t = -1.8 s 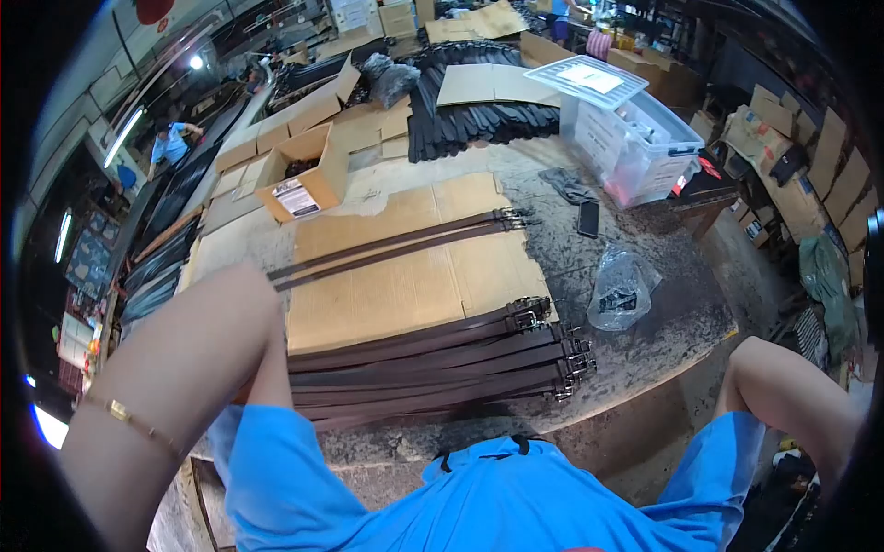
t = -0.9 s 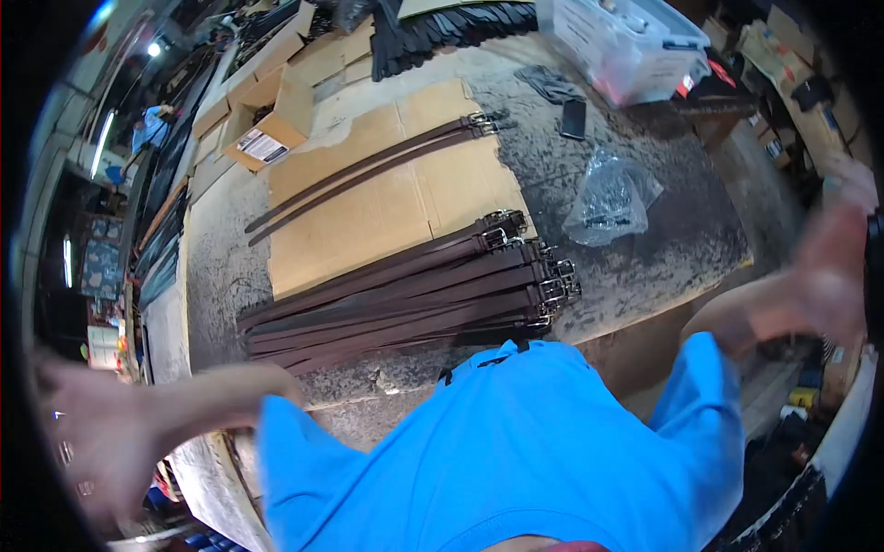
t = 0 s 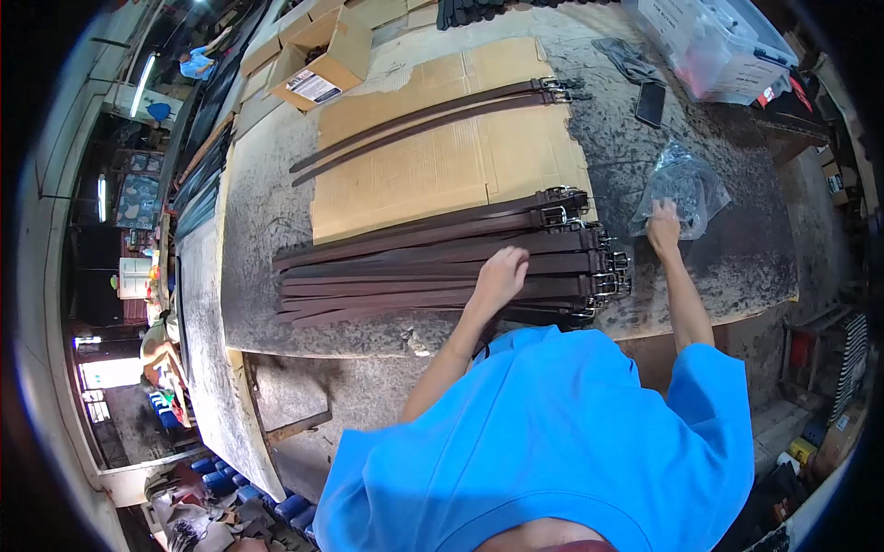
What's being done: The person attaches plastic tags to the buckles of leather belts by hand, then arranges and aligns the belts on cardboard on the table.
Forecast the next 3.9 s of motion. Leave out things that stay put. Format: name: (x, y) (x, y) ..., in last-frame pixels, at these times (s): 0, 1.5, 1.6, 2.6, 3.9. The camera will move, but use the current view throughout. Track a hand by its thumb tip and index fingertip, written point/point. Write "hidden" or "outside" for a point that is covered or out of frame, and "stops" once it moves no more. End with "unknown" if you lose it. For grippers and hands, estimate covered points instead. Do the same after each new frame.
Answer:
brown leather belt with metal buckle: hidden (392, 293) (389, 301) (364, 308) (305, 278)
left hand: (525, 265)/(525, 256) (508, 305)/(506, 276) (505, 318)/(503, 286) (490, 346)/(515, 317) (404, 324)/(420, 306)
right hand: (655, 214)/(656, 204) (547, 278)/(539, 277) (537, 289)/(527, 285) (490, 344)/(499, 271) (397, 327)/(415, 276)

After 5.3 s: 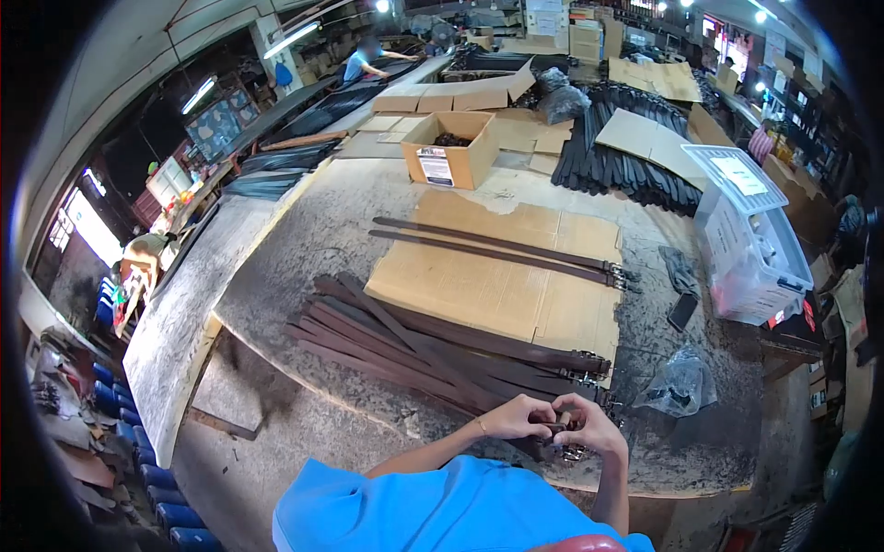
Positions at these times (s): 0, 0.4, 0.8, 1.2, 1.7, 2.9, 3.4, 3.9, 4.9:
brown leather belt with metal buckle: (432, 359) (432, 359) (429, 355) (414, 342) (398, 324) (421, 342) (455, 356) (465, 361) (458, 342)
black plastic hang tag: hidden hidden hidden hidden hidden (542, 382) (606, 398) (605, 393) (602, 368)
left hand: (547, 436)/(551, 424) (544, 430)/(545, 421) (535, 432)/(538, 420) (525, 421)/(527, 412) (493, 407)/(500, 399) (532, 390)/(543, 381) (573, 420)/(568, 415) (584, 416)/(577, 413) (579, 384)/(573, 385)
right hand: (551, 444)/(554, 409) (550, 436)/(545, 397) (540, 427)/(538, 396) (530, 414)/(528, 390) (487, 402)/(495, 383) (527, 393)/(576, 358) (586, 406)/(597, 397) (604, 394)/(610, 388) (601, 371)/(609, 363)

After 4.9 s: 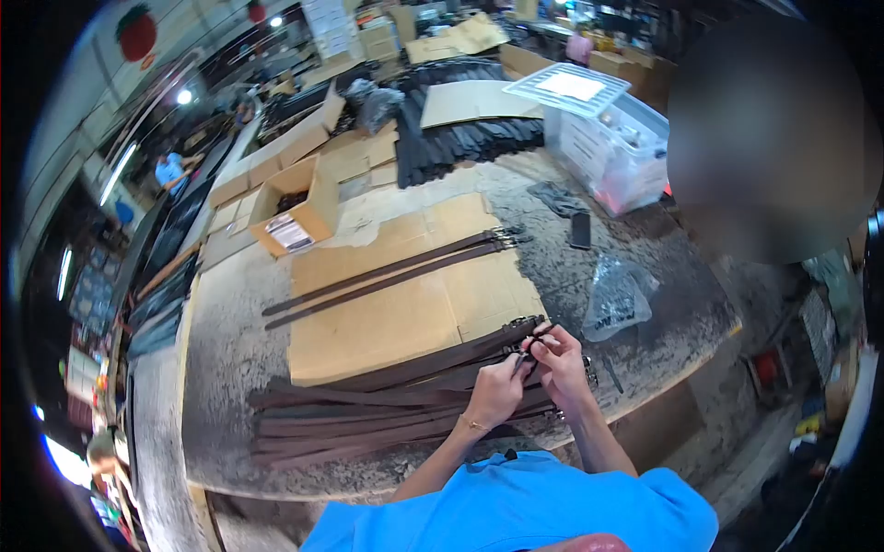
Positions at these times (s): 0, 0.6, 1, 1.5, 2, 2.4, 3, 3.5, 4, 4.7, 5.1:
brown leather belt with metal buckle: (394, 396) (385, 400) (385, 387) (382, 384) (388, 380) (396, 383) (401, 381) (399, 384) (388, 387) (379, 389) (408, 370)
black plastic hang tag: (536, 338) (513, 337) (513, 362) (521, 390) (530, 388) (512, 338) (519, 350) (523, 345) (505, 338) (496, 336) (555, 261)
left hand: (525, 364)/(520, 367) (500, 362)/(499, 362) (497, 387)/(497, 377) (503, 396)/(500, 389) (506, 401)/(504, 389) (511, 393)/(506, 377) (512, 398)/(507, 382) (516, 386)/(511, 378) (495, 378)/(495, 382) (485, 374)/(490, 379) (428, 379)/(424, 367)
right hand: (536, 342)/(539, 330) (503, 342)/(508, 331) (513, 378)/(515, 349) (538, 399)/(532, 385) (539, 407)/(537, 381) (520, 371)/(514, 340) (514, 371)/(517, 347) (516, 360)/(518, 345) (495, 350)/(499, 342) (490, 353)/(484, 347) (538, 277)/(541, 263)

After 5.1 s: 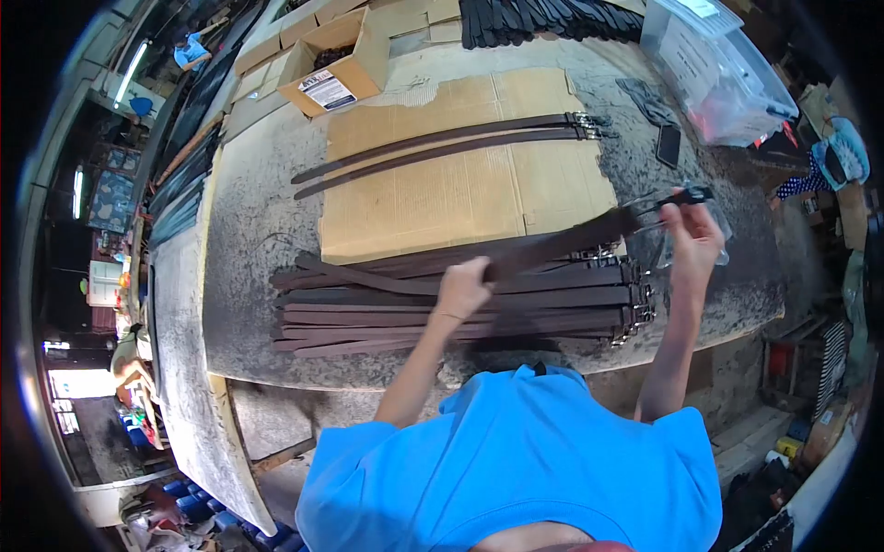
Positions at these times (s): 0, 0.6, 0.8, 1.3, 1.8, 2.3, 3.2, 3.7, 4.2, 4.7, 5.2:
brown leather belt with metal buckle: (477, 275) (436, 154) (441, 143) (443, 144) (449, 133) (466, 130) (487, 123) (503, 119) (501, 120) (502, 124) (510, 125)
black plastic hang tag: (689, 196) (621, 135) (617, 136) (613, 139) (606, 136) (604, 134) (603, 132) (606, 132) stops
left hand: (491, 281)/(488, 266) (306, 195)/(304, 183) (322, 179)/(322, 167) (347, 181)/(353, 169) (408, 156)/(414, 139) (435, 155)/(441, 140) (545, 115)/(545, 104) (573, 119)/(579, 113) (562, 121)/(563, 109) (550, 140)/(555, 125) (566, 156)/(566, 134)
right hand: (665, 207)/(671, 191) (609, 133)/(611, 137) (606, 132)/(605, 138) (600, 134)/(605, 142) (592, 137)/(603, 140) (589, 141)/(596, 138) (591, 140)/(598, 136) (593, 140)/(599, 136) (591, 142)/(599, 133) (593, 142)/(600, 134) (595, 144)/(606, 135)

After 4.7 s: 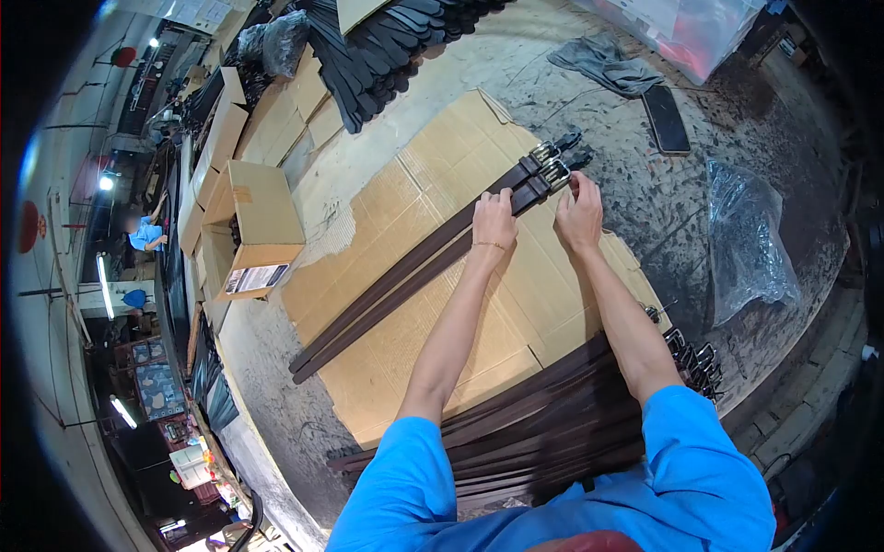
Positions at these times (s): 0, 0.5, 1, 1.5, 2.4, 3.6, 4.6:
left hand: (511, 217)/(508, 193) (543, 240)/(528, 212) (548, 264)/(526, 249) unknown
right hand: (569, 194)/(574, 175) (573, 195)/(582, 174) (654, 119)/(688, 116) (650, 124)/(685, 121) (676, 115)/(673, 114) stops

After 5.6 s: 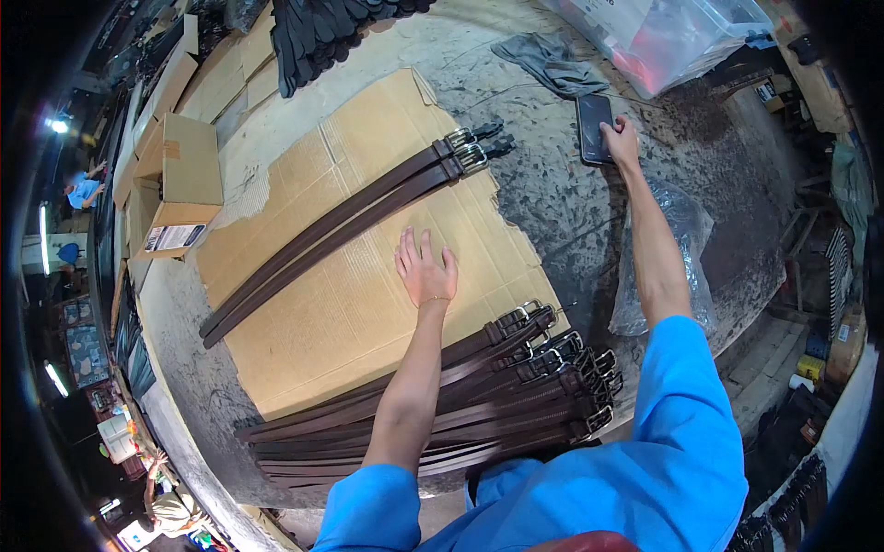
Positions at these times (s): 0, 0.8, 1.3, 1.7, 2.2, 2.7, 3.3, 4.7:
black plastic hang tag: hidden hidden hidden hidden hidden (644, 401) (664, 403) outside
brown leather belt with metal buckle: hidden hidden hidden hidden hidden hidden (430, 502) (371, 546)
left hand: (444, 250)/(426, 232) (444, 250)/(423, 231) (409, 258)/(408, 252) (510, 474)/(504, 467) (494, 468)/(489, 461) (584, 436)/(593, 421) (579, 454)/(591, 446) (493, 548)/(499, 550)
right hand: (600, 125)/(618, 117) (578, 130)/(616, 107) (563, 342)/(570, 318) (661, 347)/(661, 341) (646, 370)/(651, 363) (653, 407)/(664, 398) (661, 406)/(664, 399) outside

